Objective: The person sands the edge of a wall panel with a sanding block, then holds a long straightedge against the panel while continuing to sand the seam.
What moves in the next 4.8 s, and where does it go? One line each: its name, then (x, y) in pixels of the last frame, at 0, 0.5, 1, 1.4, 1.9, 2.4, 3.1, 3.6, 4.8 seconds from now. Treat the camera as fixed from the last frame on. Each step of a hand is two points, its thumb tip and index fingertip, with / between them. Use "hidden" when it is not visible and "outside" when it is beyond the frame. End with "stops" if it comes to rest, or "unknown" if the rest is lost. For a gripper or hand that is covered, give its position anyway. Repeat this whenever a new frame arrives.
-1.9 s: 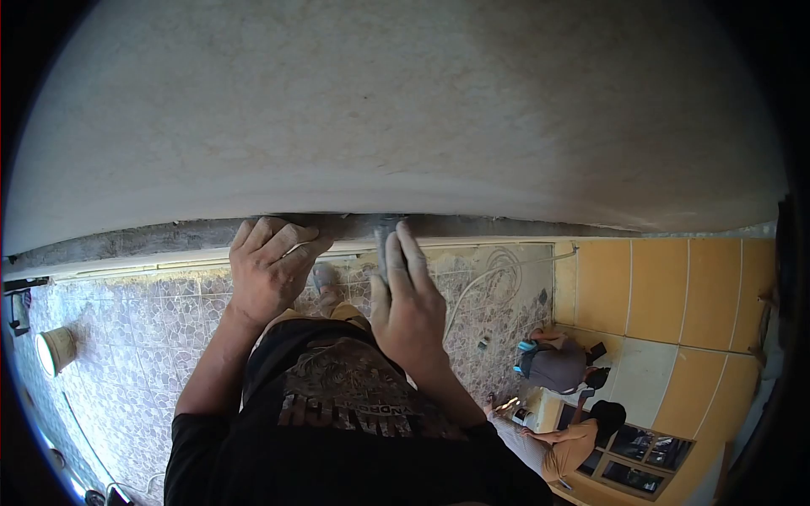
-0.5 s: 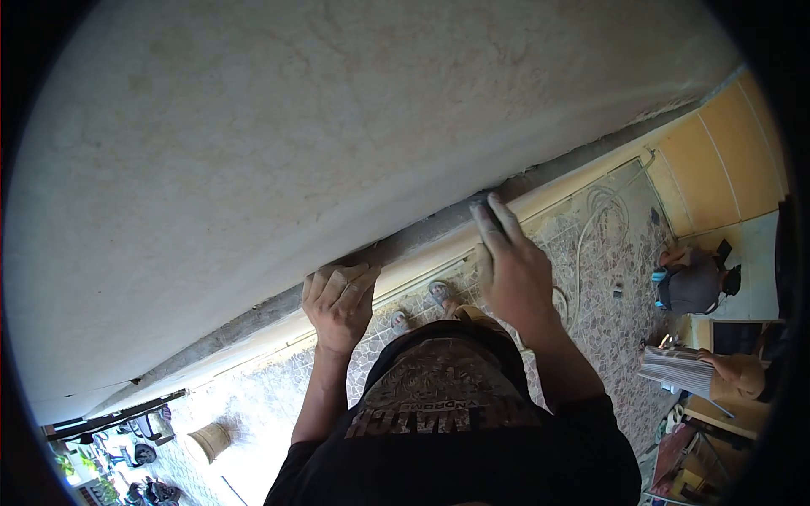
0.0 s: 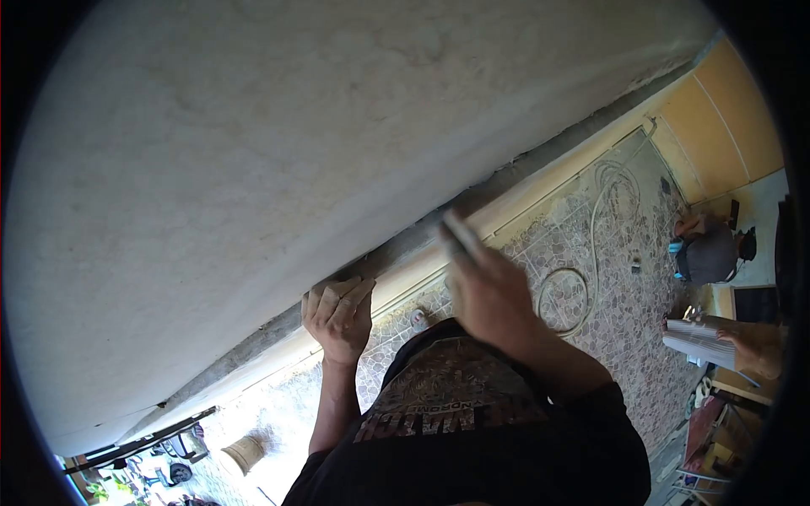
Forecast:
dark gray sanding block: (456, 238) (467, 229) (530, 187) (513, 194) (487, 206) (494, 203) (434, 246) (550, 182) (497, 214)
left hand: (370, 286)/(369, 286) (363, 285)/(366, 284) (417, 262)/(424, 257) (421, 246)/(429, 241) (399, 260)/(392, 262) (416, 237)/(412, 232) (365, 280)/(354, 276) (418, 251)/(411, 247) (345, 280)/(309, 289)
right hand: (455, 270)/(446, 224) (475, 262)/(466, 216) (526, 213)/(523, 170) (523, 227)/(509, 189) (507, 232)/(487, 200) (524, 217)/(497, 201) (474, 247)/(439, 247) (564, 200)/(544, 173) (499, 230)/(499, 195)

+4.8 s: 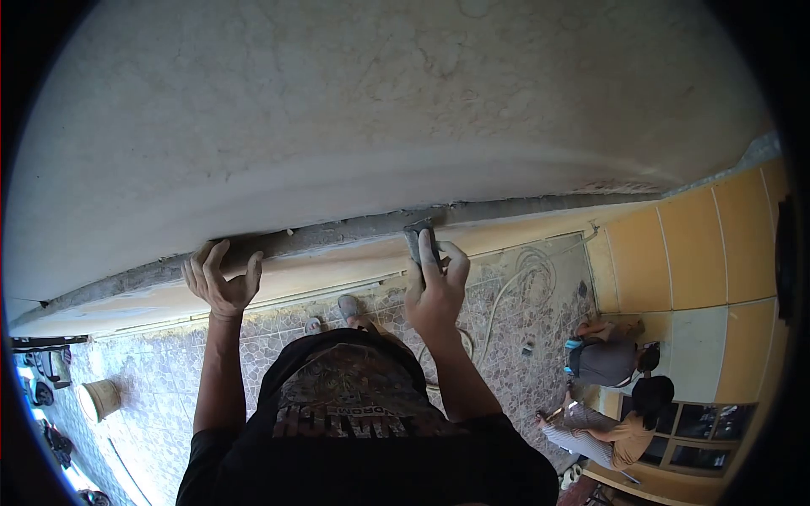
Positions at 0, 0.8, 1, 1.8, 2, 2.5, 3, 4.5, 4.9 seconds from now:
dark gray sanding block: (421, 244) (481, 236) (402, 252) (451, 238) (387, 256) (439, 241) (428, 242) (448, 251) (428, 242)
left hand: (260, 248)/(224, 241) (256, 246)/(232, 248) (257, 245)/(233, 247) (246, 245)/(234, 248) (245, 242)/(235, 244) (244, 243)/(236, 245) (243, 245)/(236, 246) stops
right hand: (417, 260)/(431, 228) (468, 244)/(491, 217) (393, 271)/(406, 236) (435, 243)/(460, 217) (373, 272)/(391, 236) (422, 244)/(447, 220) (412, 245)/(437, 220) (429, 257)/(460, 238) (407, 249)/(434, 223)

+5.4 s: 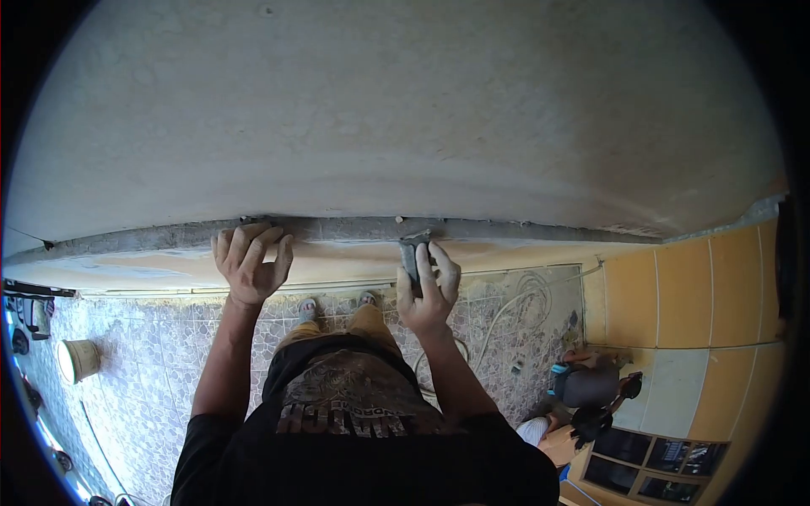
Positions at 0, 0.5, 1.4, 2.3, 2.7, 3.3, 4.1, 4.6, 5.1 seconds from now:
dark gray sanding block: (414, 262) (482, 250) (400, 258) (430, 248) (406, 253) (343, 247) (368, 266) (441, 251) (498, 251)
left hand: (284, 233)/(277, 233) (292, 230)/(286, 233) (292, 234)/(286, 233) (292, 251)/(293, 232) (275, 253)/(275, 232) stops
right hand: (401, 270)/(423, 244) (457, 252)/(475, 232) (387, 266)/(402, 234) (411, 253)/(428, 225) (388, 260)/(402, 233) (334, 264)/(341, 234) (373, 268)/(385, 242) (410, 257)/(427, 236) (484, 250)/(505, 239)

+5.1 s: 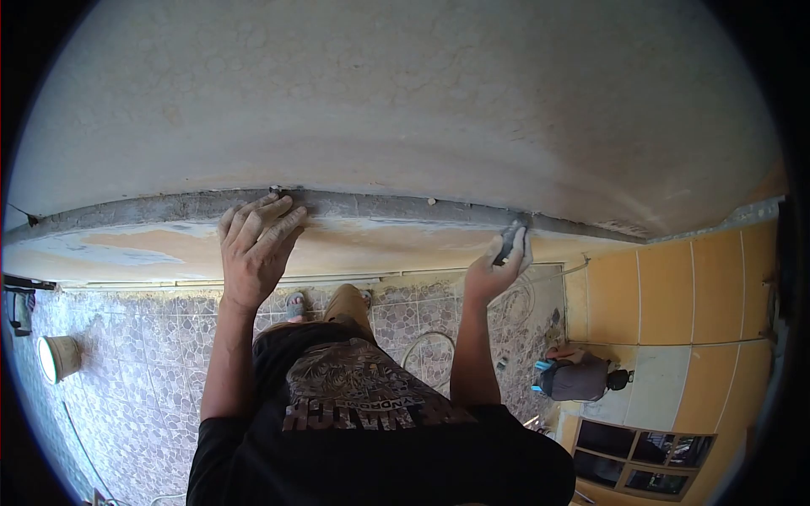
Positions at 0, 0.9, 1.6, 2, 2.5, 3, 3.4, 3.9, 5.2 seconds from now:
dark gray sanding block: (511, 239) (467, 249) (544, 245) (542, 243) (565, 239) (537, 237) (550, 239) (538, 236) (573, 239)
left hand: (295, 231)/(300, 211) (291, 230)/(296, 210) (313, 227)/(314, 214) (470, 258)/(481, 239) (509, 252)/(519, 239) (507, 252)/(517, 239) (510, 239)/(515, 235) (509, 252)/(518, 242) (503, 250)/(511, 240)
right hand: (498, 237)/(517, 228) (450, 253)/(475, 236) (534, 248)/(546, 231) (536, 257)/(545, 234) (555, 251)/(564, 235) (535, 255)/(543, 230) (540, 254)/(549, 232) (531, 256)/(539, 229) (562, 253)/(572, 233)

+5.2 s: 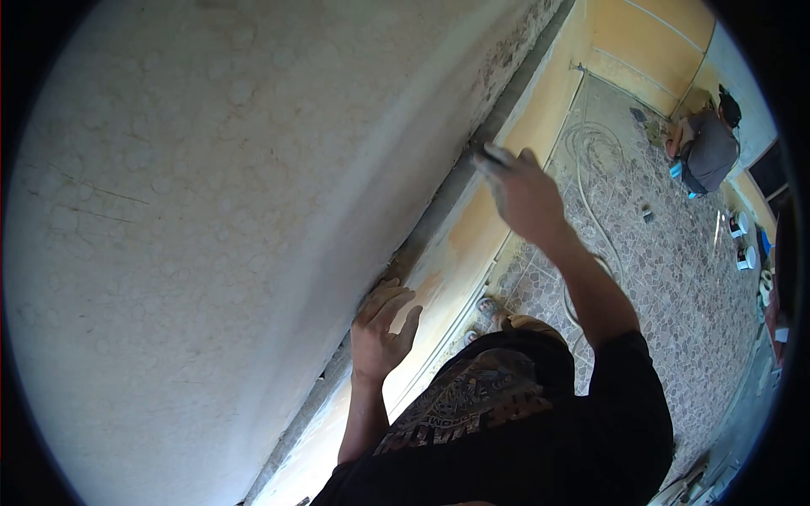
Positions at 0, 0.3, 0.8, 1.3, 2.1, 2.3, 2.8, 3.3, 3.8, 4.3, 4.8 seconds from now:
dark gray sanding block: (489, 158) (485, 165) (440, 241) (448, 229) (489, 158) (464, 203) (512, 122) (487, 150) (516, 107) (516, 108) (525, 97)
right hand: (499, 189)/(477, 158) (493, 192)/(474, 161) (457, 261)/(428, 236) (461, 255)/(443, 226) (498, 183)/(477, 152) (479, 227)/(452, 203) (520, 146)/(499, 123) (507, 168)/(480, 142) (531, 130)/(507, 110) (528, 125)/(510, 108) (537, 114)/(515, 97)

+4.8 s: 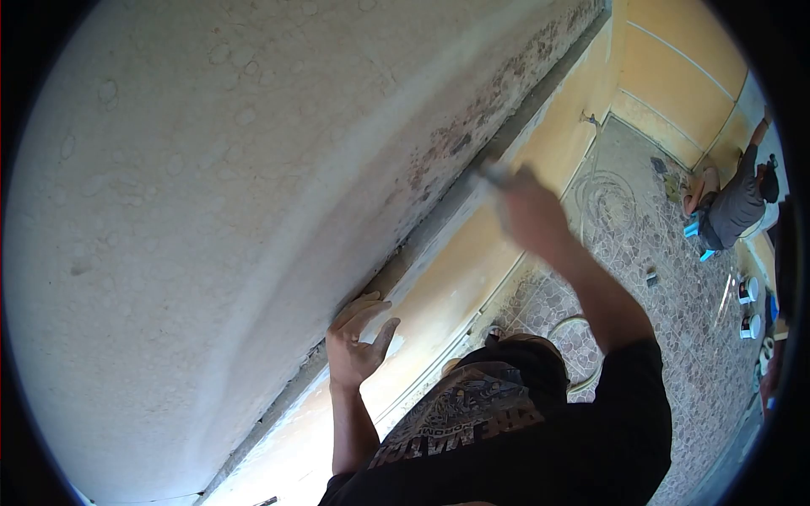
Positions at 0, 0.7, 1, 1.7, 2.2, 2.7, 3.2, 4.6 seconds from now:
dark gray sanding block: (491, 178) (475, 200) (462, 215) (456, 231) (491, 185) (435, 262) (435, 249) (489, 181)
left hand: (397, 321)/(386, 306) (397, 322)/(386, 305) (396, 320)/(386, 306) (395, 318)/(386, 305) (394, 319)/(386, 306) (394, 320)/(386, 307) (381, 330)/(376, 325) (384, 318)/(377, 315)
right hand: (503, 201)/(479, 177) (490, 224)/(466, 197) (478, 237)/(455, 213) (473, 253)/(447, 227) (498, 217)/(479, 184) (453, 285)/(423, 250) (452, 273)/(427, 244) (505, 190)/(481, 168)

